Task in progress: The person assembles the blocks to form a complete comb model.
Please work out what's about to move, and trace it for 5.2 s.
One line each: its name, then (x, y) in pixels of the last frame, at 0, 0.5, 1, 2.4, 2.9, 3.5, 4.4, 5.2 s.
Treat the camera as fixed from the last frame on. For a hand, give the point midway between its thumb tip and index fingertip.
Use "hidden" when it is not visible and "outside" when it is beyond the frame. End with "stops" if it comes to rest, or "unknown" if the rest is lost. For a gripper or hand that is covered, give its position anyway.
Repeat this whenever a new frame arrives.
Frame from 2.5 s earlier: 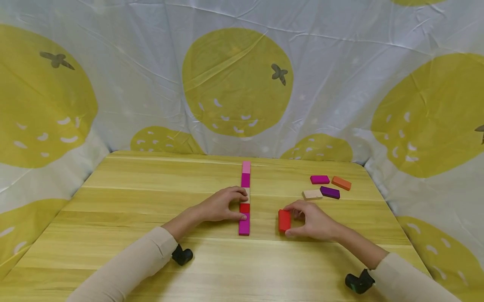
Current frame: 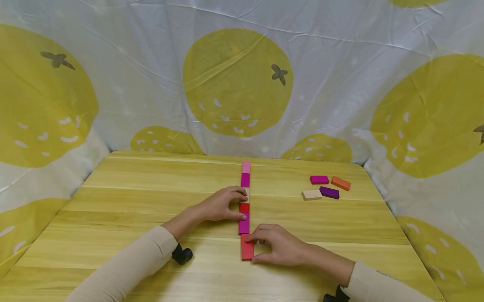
natural wood block: (312, 195) (312, 195) (312, 195) (312, 195) (312, 195) (311, 193) (300, 182) (278, 168)
left hand: (242, 211) (241, 211) (241, 211) (242, 211) (242, 211) (242, 210) (242, 210) (239, 173)
right hand: (242, 253) (239, 253) (240, 253) (261, 236) (281, 219) (303, 193) (293, 184) (271, 169)

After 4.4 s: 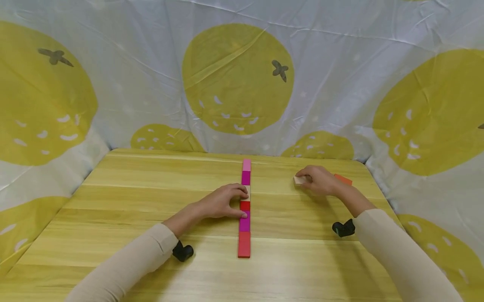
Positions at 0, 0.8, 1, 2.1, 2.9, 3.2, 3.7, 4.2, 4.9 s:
natural wood block: (301, 180) (279, 166) (271, 163) (259, 163) stops
left hand: (242, 209) (239, 171) stops
right hand: (294, 182) (272, 167) (265, 164) (252, 161) (254, 161) (254, 161) (267, 156) (293, 161) (314, 174)

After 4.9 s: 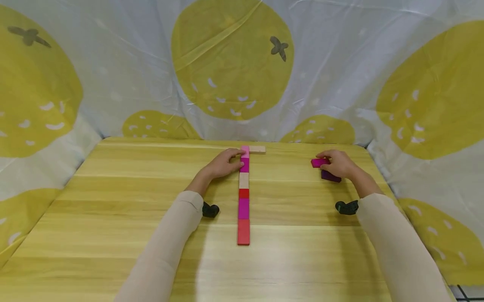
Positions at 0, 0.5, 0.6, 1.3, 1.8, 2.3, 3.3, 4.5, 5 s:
magenta block: (320, 163) (320, 163) (319, 161) (295, 158) (275, 159) (261, 160) stops
left hand: (239, 158) (239, 158) (238, 159) (239, 159) (239, 159) (239, 159) (239, 159) (240, 172) (241, 176)
right hand: (314, 161) (314, 163) (313, 161) (289, 160) (269, 161) (255, 161) (251, 161) (296, 157) (318, 171)

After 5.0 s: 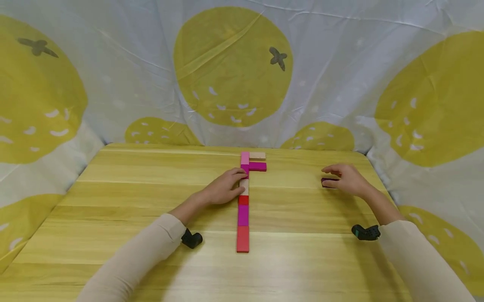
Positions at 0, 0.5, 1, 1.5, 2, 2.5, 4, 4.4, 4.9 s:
dark purple block: (330, 182) (329, 181) (312, 173) (293, 174) (278, 174) (264, 177) (257, 180) stops
right hand: (318, 177) (320, 183) (303, 175) (284, 177) (268, 177) (254, 179) (261, 181) (262, 180) (278, 175)

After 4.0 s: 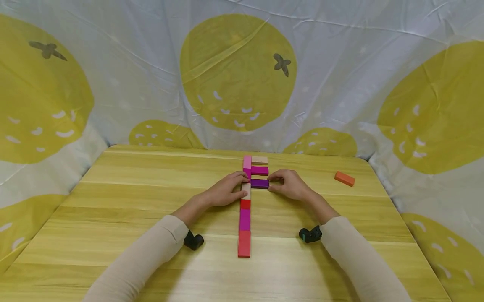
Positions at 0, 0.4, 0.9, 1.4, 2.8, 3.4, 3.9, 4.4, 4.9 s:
orange block: (345, 179) (345, 179) (345, 179) (345, 179) (345, 178) (345, 179) (339, 176) (325, 174) (318, 176)
right hand: (263, 184) (264, 184) (280, 179) (299, 177) (344, 179) (345, 181) (340, 178) (327, 176) (318, 178)

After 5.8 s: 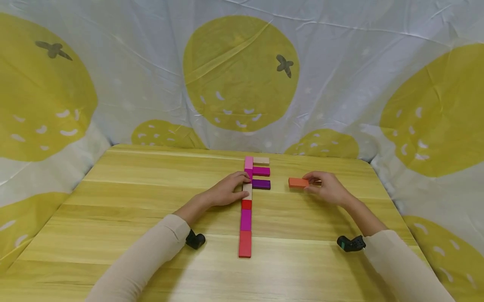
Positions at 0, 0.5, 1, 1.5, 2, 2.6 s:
orange block: (299, 183) (288, 191) (274, 196) (264, 198) stops
right hand: (299, 185) (288, 193) (274, 197) (264, 198) stops

